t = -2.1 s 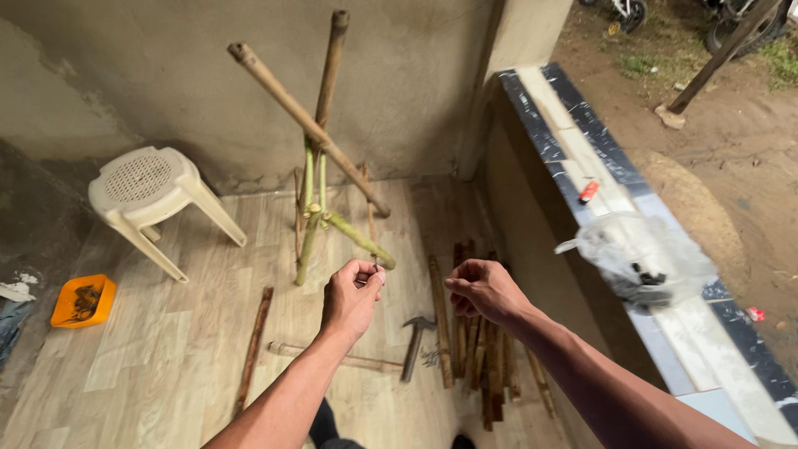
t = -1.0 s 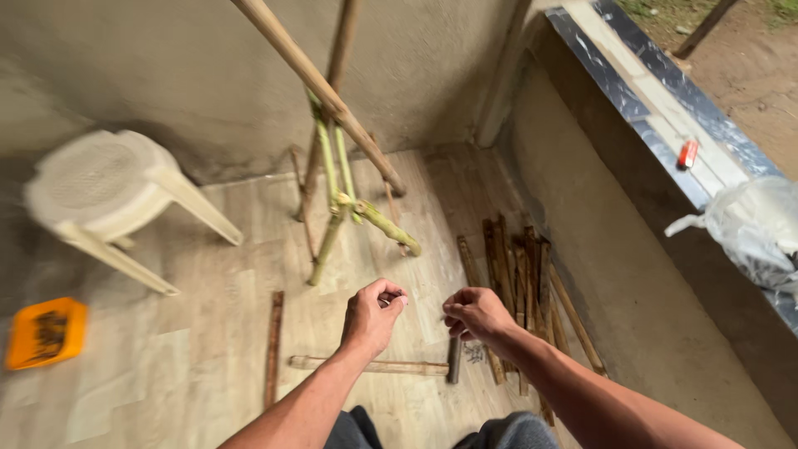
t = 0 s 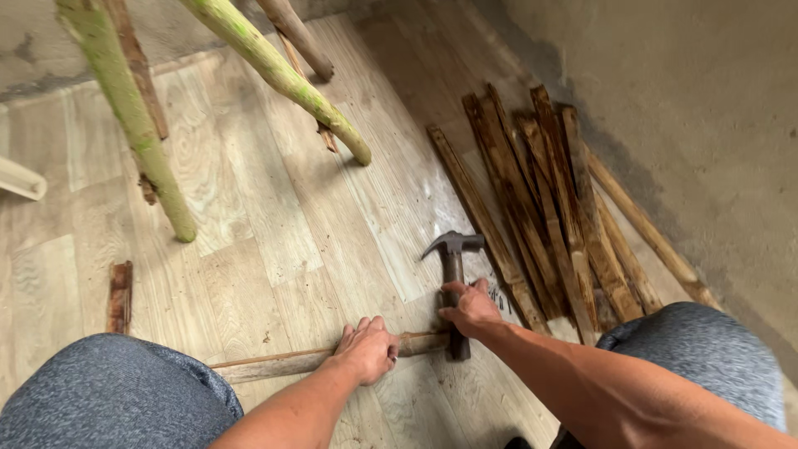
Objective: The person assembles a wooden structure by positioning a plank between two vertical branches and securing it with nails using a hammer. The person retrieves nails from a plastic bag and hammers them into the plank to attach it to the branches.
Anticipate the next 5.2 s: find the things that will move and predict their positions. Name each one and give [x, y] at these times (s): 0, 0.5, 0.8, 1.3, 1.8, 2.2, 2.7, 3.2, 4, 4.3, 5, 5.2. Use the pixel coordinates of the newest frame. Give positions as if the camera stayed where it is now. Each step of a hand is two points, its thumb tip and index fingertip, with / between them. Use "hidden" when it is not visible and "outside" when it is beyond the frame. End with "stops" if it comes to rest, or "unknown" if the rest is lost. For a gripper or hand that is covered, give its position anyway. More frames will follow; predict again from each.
claw hammer: [455, 287] [461, 284] [435, 287] [421, 280] [428, 285] [436, 288] [441, 293] [444, 291] [445, 285] [438, 276] [426, 268] [418, 273]
pale bamboo plank: [312, 359] [312, 326] [307, 330] [297, 310] [299, 316] [305, 319] [305, 320] [302, 317] [309, 312] [309, 308] [298, 312] [300, 311]
left hand: [391, 367]/[392, 363] [374, 305]/[373, 301] [397, 276]/[396, 272] [396, 271]/[396, 268] [379, 268]/[376, 264] [380, 281]/[375, 276] [375, 272]/[370, 268] [373, 274]/[370, 269] [407, 273]/[404, 267] [406, 270]/[404, 266] [406, 269]/[400, 267] [405, 268]/[397, 265]
right hand: [446, 312]/[451, 288] [449, 284]/[463, 278] [432, 287]/[430, 287] [419, 270]/[431, 287] [424, 272]/[436, 291] [428, 274]/[439, 295] [436, 276]/[443, 289] [437, 285]/[445, 293] [438, 285]/[445, 293] [432, 270]/[438, 289] [427, 265]/[433, 280] [416, 272]/[430, 285]

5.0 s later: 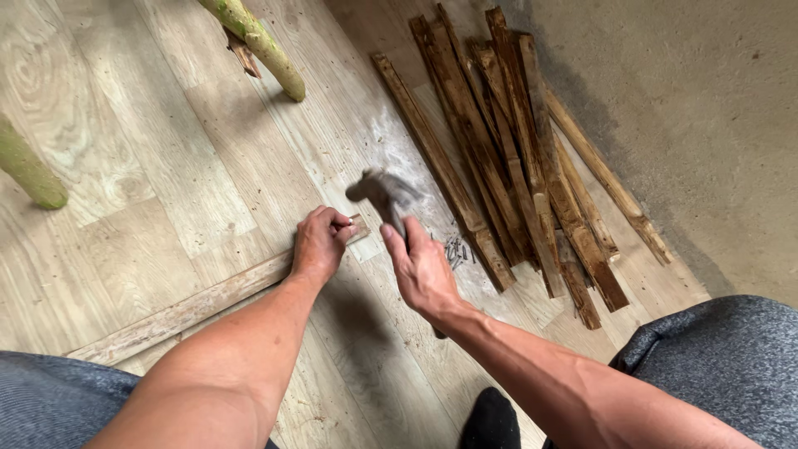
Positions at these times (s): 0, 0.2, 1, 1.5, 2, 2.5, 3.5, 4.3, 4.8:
claw hammer: [403, 237] [391, 246] [393, 247] [401, 237] [398, 240] [398, 240] [406, 246] [417, 236] [419, 250]
pale bamboo plank: [214, 299] [216, 298] [216, 299] [220, 302] [220, 302] [223, 303] [219, 315] [256, 336] [226, 318]
left hand: [355, 230]/[348, 229] [354, 229]/[344, 226] [351, 232]/[346, 229] [351, 234]/[345, 230] [351, 233]/[346, 227] [351, 236]/[346, 224] [347, 246]/[337, 224] [374, 239]/[370, 233] [347, 243]/[322, 235]
right hand: [388, 228]/[394, 245] [374, 237]/[391, 251] [374, 234]/[393, 247] [385, 230]/[399, 243] [383, 233]/[396, 250] [381, 232]/[398, 248] [388, 232]/[405, 251] [376, 239]/[394, 222] [388, 242]/[402, 252]

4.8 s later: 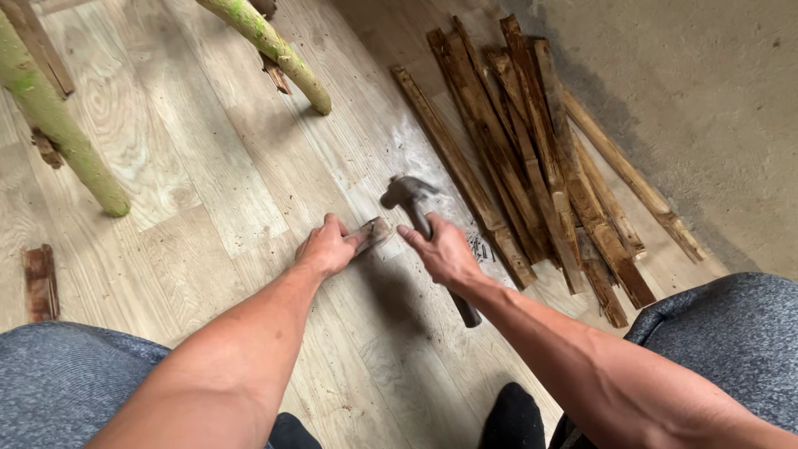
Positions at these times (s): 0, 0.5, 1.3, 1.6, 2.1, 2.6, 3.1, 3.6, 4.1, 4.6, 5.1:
claw hammer: [429, 239] [418, 251] [419, 240] [393, 207] [320, 168] outside outside outside outside outside outside
pale bamboo plank: [256, 306] [248, 296] [209, 275] [133, 225] outside outside hidden outside outside outside outside
small steel nail: [373, 229] [372, 233] [358, 191] [323, 131] [197, 44] outside hidden outside outside outside outside
branch frame with thick tan pole and green leg: [277, 50] [277, 50] [277, 50] [277, 50] [277, 50] [277, 50] [277, 50] outside outside outside outside
left hand: [364, 238]/[341, 231] [361, 239]/[341, 232] [346, 199]/[331, 190] [304, 146]/[295, 138] [156, 61]/[173, 54] outside outside outside outside outside outside
right hand: [399, 231]/[414, 242] [390, 237]/[408, 256] [400, 227]/[412, 242] [365, 186]/[373, 197] [276, 127]/[293, 148] outside outside outside outside outside outside

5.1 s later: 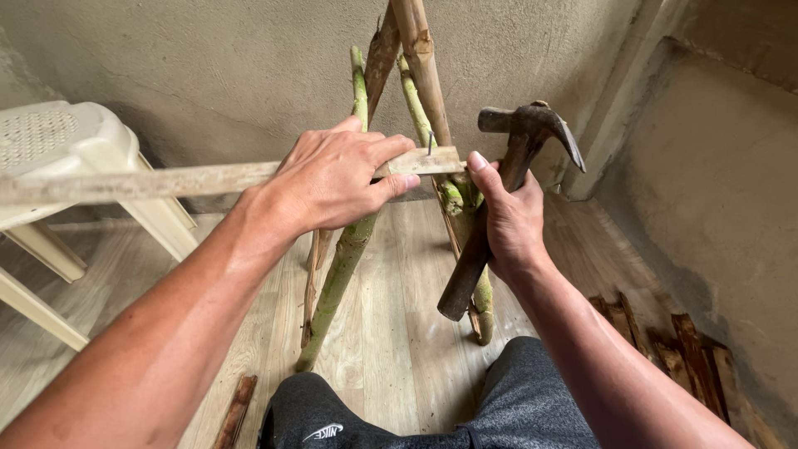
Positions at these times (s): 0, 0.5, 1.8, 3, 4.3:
claw hammer: [499, 200] [500, 196] [501, 199] [506, 192] [483, 223]
pale bamboo plank: [224, 178] [238, 191] [237, 208] [208, 190] [303, 203]
small steel nail: [430, 142] [445, 127] [453, 128] [456, 123] [450, 157]
branch frame with thick tan pole and green leg: [428, 131] [428, 129] [428, 120] [432, 115] [445, 156]
left hand: [419, 180]/[411, 158] [435, 167]/[413, 162] [442, 165]/[426, 154] [436, 152]/[426, 162] [425, 178]/[432, 146]
right hand: [476, 159]/[483, 167] [487, 156]/[478, 156] [498, 151]/[489, 159] [503, 156]/[494, 166] [491, 180]/[492, 190]

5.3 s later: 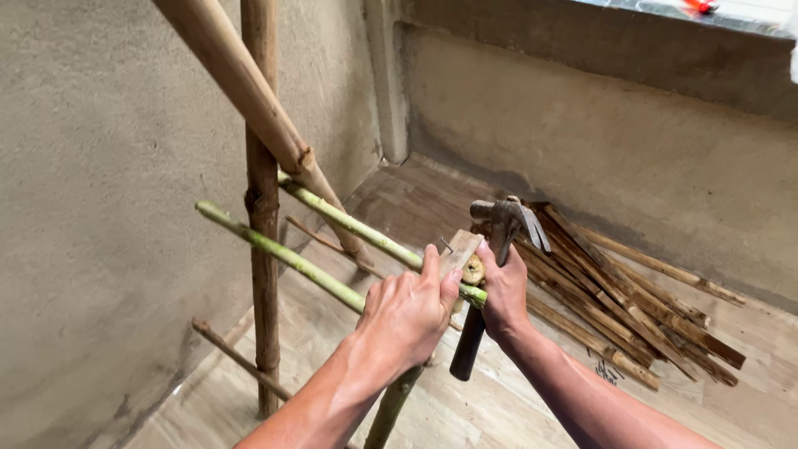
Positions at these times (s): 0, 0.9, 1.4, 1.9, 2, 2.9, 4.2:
claw hammer: [489, 277] [488, 276] [481, 283] [482, 278] [483, 279] [568, 271] [567, 234]
pale bamboo plank: [380, 362] [373, 352] [374, 343] [378, 349] [381, 349] [384, 352] [379, 349]
small steel nail: [446, 246] [431, 238] [451, 237] [449, 244] [455, 246] [457, 243] [457, 236]
branch frame with thick tan pole and green leg: [368, 233] [372, 230] [360, 230] [364, 226] [365, 227] [361, 219] [352, 213]
left hand: [459, 272]/[427, 248] [441, 264]/[429, 257] [459, 263]/[433, 267] [459, 272]/[433, 278] [462, 274]/[434, 279] [464, 270]/[433, 276] [461, 264]/[432, 265]
right hand: [482, 244]/[476, 244] [480, 237]/[476, 249] [476, 249]/[470, 248] [480, 247]/[474, 243] [476, 247]/[470, 246] [527, 238]/[534, 264] [503, 197]/[503, 220]

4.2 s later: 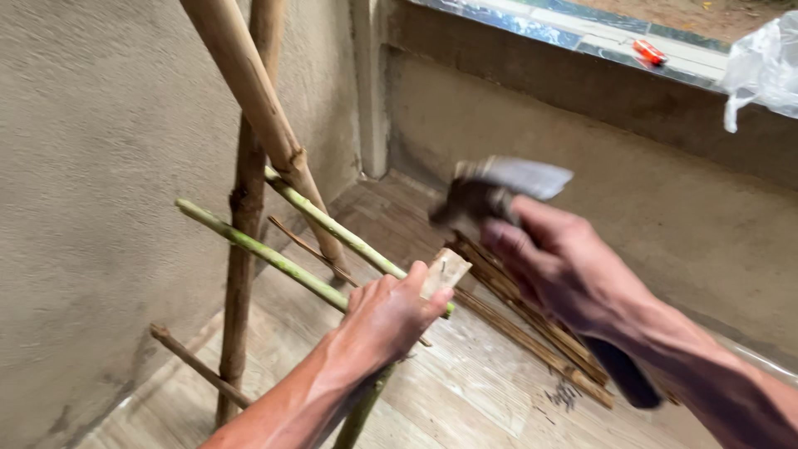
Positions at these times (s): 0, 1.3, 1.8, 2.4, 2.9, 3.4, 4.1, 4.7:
claw hammer: [549, 268] [543, 302] [548, 274] [545, 300] [535, 308] [527, 344] [483, 404] [467, 444]
pale bamboo plank: [362, 374] [364, 374] [359, 381] [364, 377] [365, 375] [361, 372] [339, 404] outside
small steel nail: [444, 264] hidden [438, 280] [444, 277] [446, 276] [448, 276] [449, 287] [446, 291]
branch frame with thick tan pole and green leg: [343, 236] [340, 230] [333, 237] [336, 234] [335, 231] [337, 235] [361, 265] [368, 287]
left hand: [447, 291]/[418, 291] [450, 302]/[419, 301] [447, 298]/[417, 298] [452, 294]/[423, 293] [458, 292]/[426, 288] [455, 293]/[424, 296] [463, 317]/[428, 299] [457, 320]/[432, 303]
right hand: [491, 231]/[490, 251] [498, 277]/[503, 282] [508, 248]/[503, 258] [479, 262]/[464, 249] [486, 282]/[492, 309] [504, 306]/[499, 321] [464, 395]/[474, 379] [452, 436]/[462, 413]

